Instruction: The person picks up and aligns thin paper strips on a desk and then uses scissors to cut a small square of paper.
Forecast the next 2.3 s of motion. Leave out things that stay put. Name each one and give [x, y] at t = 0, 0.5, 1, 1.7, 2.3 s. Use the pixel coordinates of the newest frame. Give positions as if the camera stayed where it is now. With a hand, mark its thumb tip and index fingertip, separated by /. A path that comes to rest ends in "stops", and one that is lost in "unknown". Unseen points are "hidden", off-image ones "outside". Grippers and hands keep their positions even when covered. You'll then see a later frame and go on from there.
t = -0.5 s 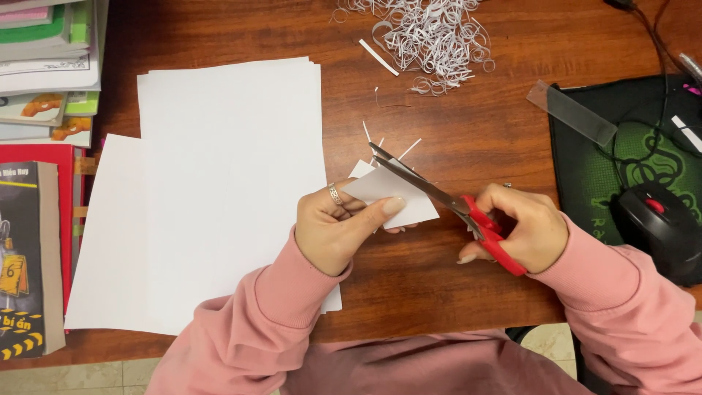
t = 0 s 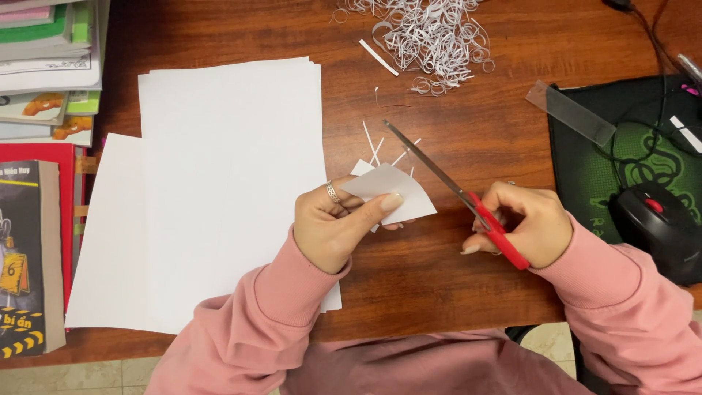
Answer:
small white paper square: [391, 193] [369, 180] [379, 187] [378, 186] [384, 193]
left hand: [389, 204]/[397, 192] [369, 192]/[373, 175] [378, 197]/[384, 184] [378, 198]/[382, 178] [388, 205]/[392, 194]
right hand: [466, 251]/[485, 223] [458, 269]/[462, 205] [457, 269]/[466, 209] [462, 256]/[486, 224] [461, 256]/[485, 224]

